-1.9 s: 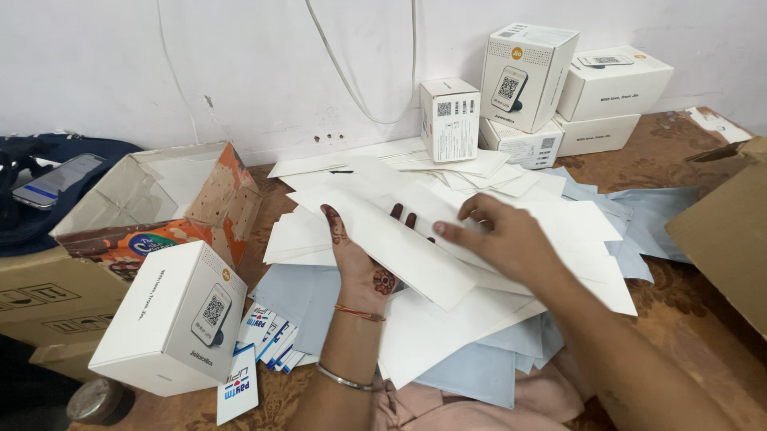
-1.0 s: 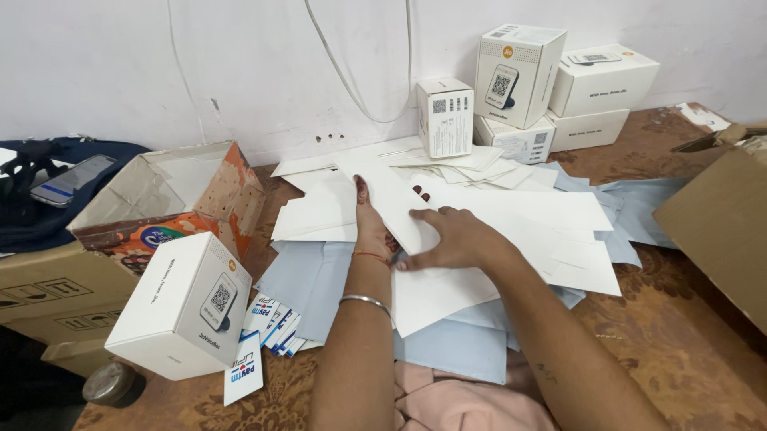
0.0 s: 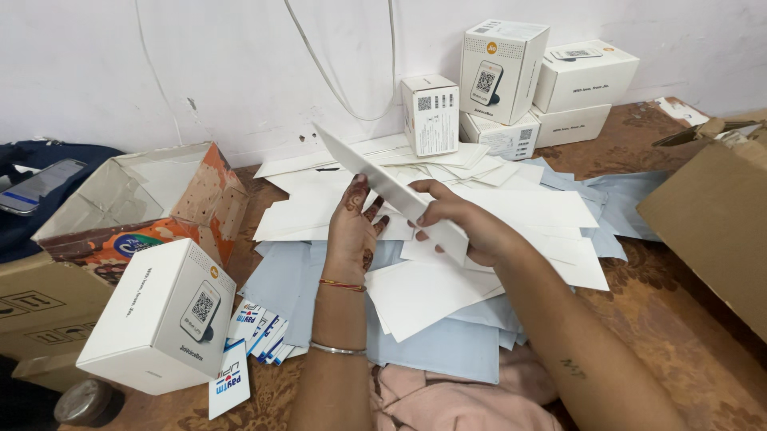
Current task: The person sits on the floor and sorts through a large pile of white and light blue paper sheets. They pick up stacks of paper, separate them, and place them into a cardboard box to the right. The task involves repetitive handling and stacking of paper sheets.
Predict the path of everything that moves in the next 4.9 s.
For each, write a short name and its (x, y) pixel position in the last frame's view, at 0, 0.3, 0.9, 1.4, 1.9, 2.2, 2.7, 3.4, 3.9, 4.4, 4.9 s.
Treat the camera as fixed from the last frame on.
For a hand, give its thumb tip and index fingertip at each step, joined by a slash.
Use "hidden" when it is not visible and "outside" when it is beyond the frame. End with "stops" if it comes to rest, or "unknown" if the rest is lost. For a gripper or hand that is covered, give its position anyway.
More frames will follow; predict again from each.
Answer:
stack of white paper sheets: (389, 192) (397, 199) (407, 190) (449, 219) (447, 225) (425, 229) (449, 252) (419, 239) (410, 204) (434, 207) (428, 236)
long white paper sheet: (295, 217) (295, 217) (295, 217) (330, 220) (338, 233) (313, 231) (407, 214) (420, 230) hidden hidden hidden
left hand: (360, 181)/(363, 176) (370, 197)/(354, 184) (402, 201)/(386, 185) (367, 233)/(353, 218) (348, 276)/(313, 217) (318, 283)/(273, 241) (416, 226)/(370, 194) (393, 224)/(374, 224) (385, 204)/(379, 202) (402, 214)/(400, 206) (284, 256)/(281, 235)
right hand: (426, 218)/(405, 192) (447, 215)/(413, 184) (401, 256)/(435, 186) (435, 253)/(466, 211) (438, 266)/(456, 215) (402, 265)/(436, 224) (449, 216)/(444, 211) (420, 224)/(433, 211) (424, 205)/(439, 193) (436, 215)/(439, 191) (437, 232)/(466, 216)

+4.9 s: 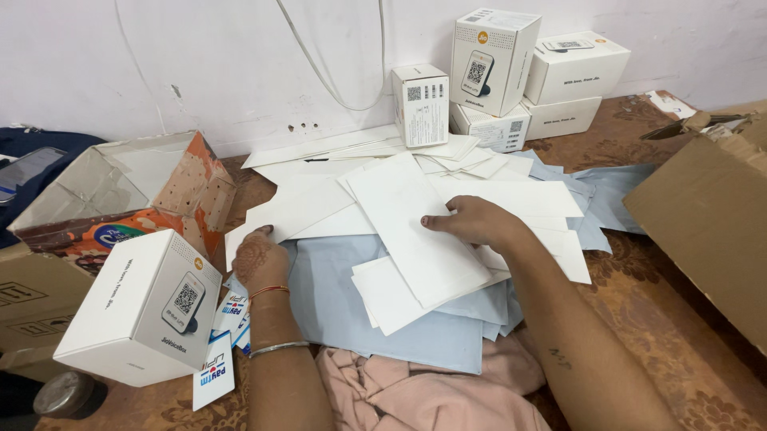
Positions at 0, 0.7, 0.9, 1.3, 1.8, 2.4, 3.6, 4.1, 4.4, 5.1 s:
stack of white paper sheets: (416, 227) (413, 230) (414, 229) (439, 249) (422, 236) (414, 228) (383, 215) (394, 207) (396, 213) (380, 215)
long white paper sheet: (294, 213) (287, 207) (264, 156) (392, 202) (426, 234) (418, 226) hidden hidden hidden hidden
left hand: (272, 247)/(269, 226) (228, 223)/(228, 213) (230, 201)/(218, 194) (356, 223)/(359, 211) (407, 262)/(379, 257) (398, 228)/(374, 232) (329, 211)/(294, 198) (340, 186)/(292, 194) (340, 195)/(292, 199) (311, 185)/(307, 196)
right hand: (425, 224)/(455, 209) (422, 220)/(447, 206) (422, 221)/(447, 206) (446, 212)/(442, 203) (434, 211)/(444, 211) (419, 232)/(431, 198) (439, 211)/(450, 182) (455, 162)/(457, 159) (452, 177)/(470, 184) (426, 269)/(425, 188)

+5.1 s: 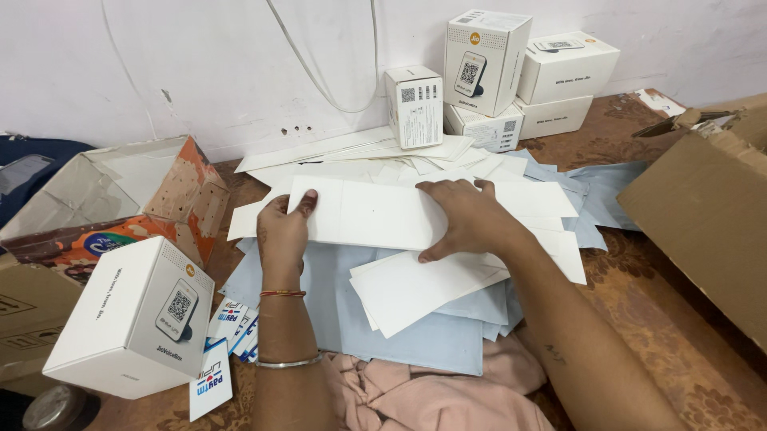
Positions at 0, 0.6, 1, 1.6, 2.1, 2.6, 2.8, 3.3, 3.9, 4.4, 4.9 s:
stack of white paper sheets: (381, 215) (441, 188) (620, 141) outside outside outside outside outside hidden hidden hidden
left hand: (310, 186)/(306, 198) (435, 195)/(415, 153) (561, 144)/(514, 105) outside outside outside outside outside (483, 227)/(463, 200) (406, 238)/(386, 207) (409, 243)/(392, 222)
right hand: (428, 268)/(424, 187) (487, 273)/(474, 187) (673, 289)/(582, 178) outside outside outside outside outside (541, 241)/(522, 207) (398, 229)/(389, 206) (398, 238)/(412, 217)

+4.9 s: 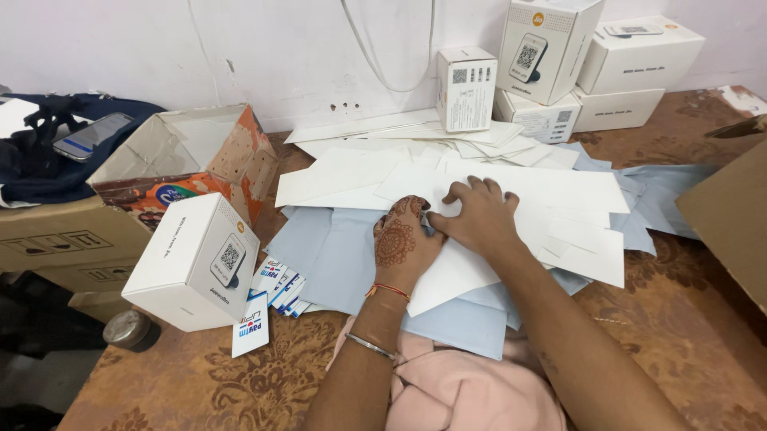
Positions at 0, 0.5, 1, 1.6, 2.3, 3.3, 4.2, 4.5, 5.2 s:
bunch of long white paper sheets: (455, 198) (477, 205) (509, 149) (414, 215) (422, 222) (418, 224) (419, 224) (416, 226) (424, 179)
long white paper sheet: hidden hidden hidden (531, 193) (542, 197) (525, 172) (520, 138) (414, 216) hidden
left hand: (443, 228)/(428, 207) (427, 227)/(425, 208) (409, 174)/(427, 158) (364, 186)/(420, 172) (355, 191)/(424, 182) (354, 195)/(420, 184) (354, 196)/(416, 185) (351, 197)/(396, 172) (348, 178)/(360, 166)
right hand: (432, 222)/(448, 203) (477, 256)/(479, 207) (511, 177)/(525, 171) (517, 207)/(540, 189) (547, 224)/(581, 191) (544, 205)/(601, 170) (572, 155)/(591, 146) (461, 224)/(461, 214) (465, 230)/(473, 183)

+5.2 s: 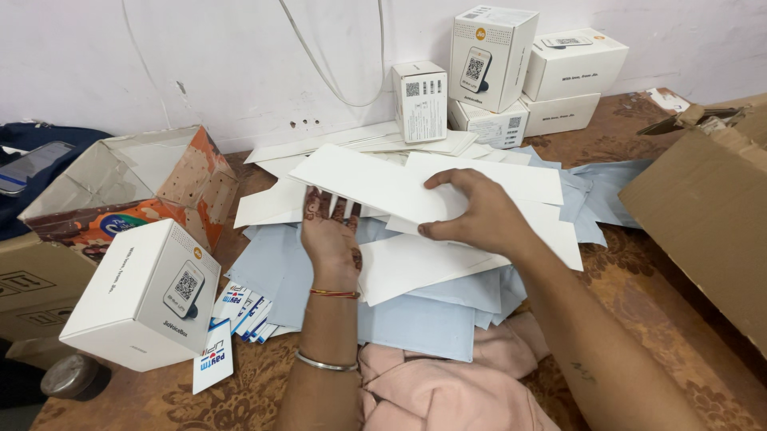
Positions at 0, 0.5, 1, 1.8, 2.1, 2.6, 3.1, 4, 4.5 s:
bunch of long white paper sheets: (383, 188) (399, 190) (419, 202) (405, 199) (413, 198) (424, 195) (439, 196) (425, 198) (422, 192)
pair of white paper sheets: (419, 266) (419, 266) (421, 266) (212, 274) (281, 238) (435, 187) hidden hidden hidden
left hand: (309, 192)/(321, 180) (320, 198)/(310, 190) (378, 247)/(357, 263) (60, 269)/(80, 265) (188, 208)/(198, 205) (345, 191)/(334, 186) (406, 230)/(384, 206) (400, 227)/(355, 191) (396, 215)/(340, 191)
right hand: (425, 234)/(430, 188) (460, 241)/(448, 190) (467, 227)/(457, 204) (429, 276)/(406, 204) (435, 247)/(421, 154) (487, 218)/(491, 199) (462, 242)/(480, 181) (478, 242)/(472, 186) (484, 244)/(474, 169)

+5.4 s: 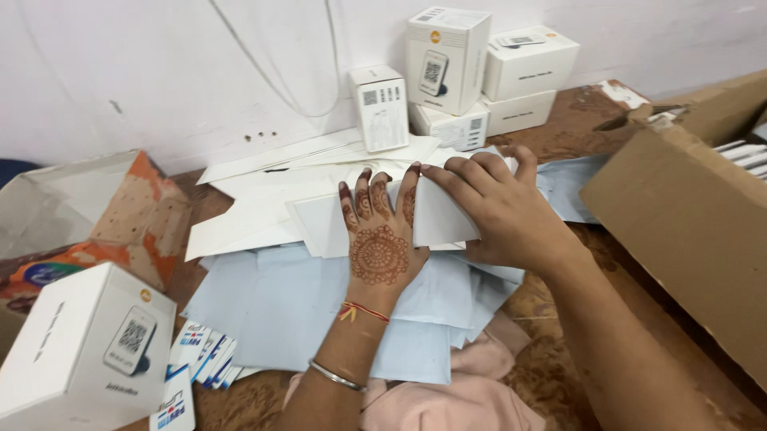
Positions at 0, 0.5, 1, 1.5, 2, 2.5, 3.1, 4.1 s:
bunch of long white paper sheets: (401, 215) (626, 164) outside outside outside hidden hidden hidden
long white paper sheet: (240, 227) (240, 227) (240, 227) (240, 227) (240, 227) (240, 227) (240, 227) (277, 209)
left hand: (425, 244)/(410, 164) (605, 221)/(627, 99) outside outside outside (657, 275)/(651, 243) (425, 259)/(392, 225) (424, 262)/(397, 229)
right hand: (471, 255)/(431, 171) (680, 245)/outside outside outside outside (655, 214)/(623, 200) (326, 242)/(334, 190) (329, 245)/(315, 202)

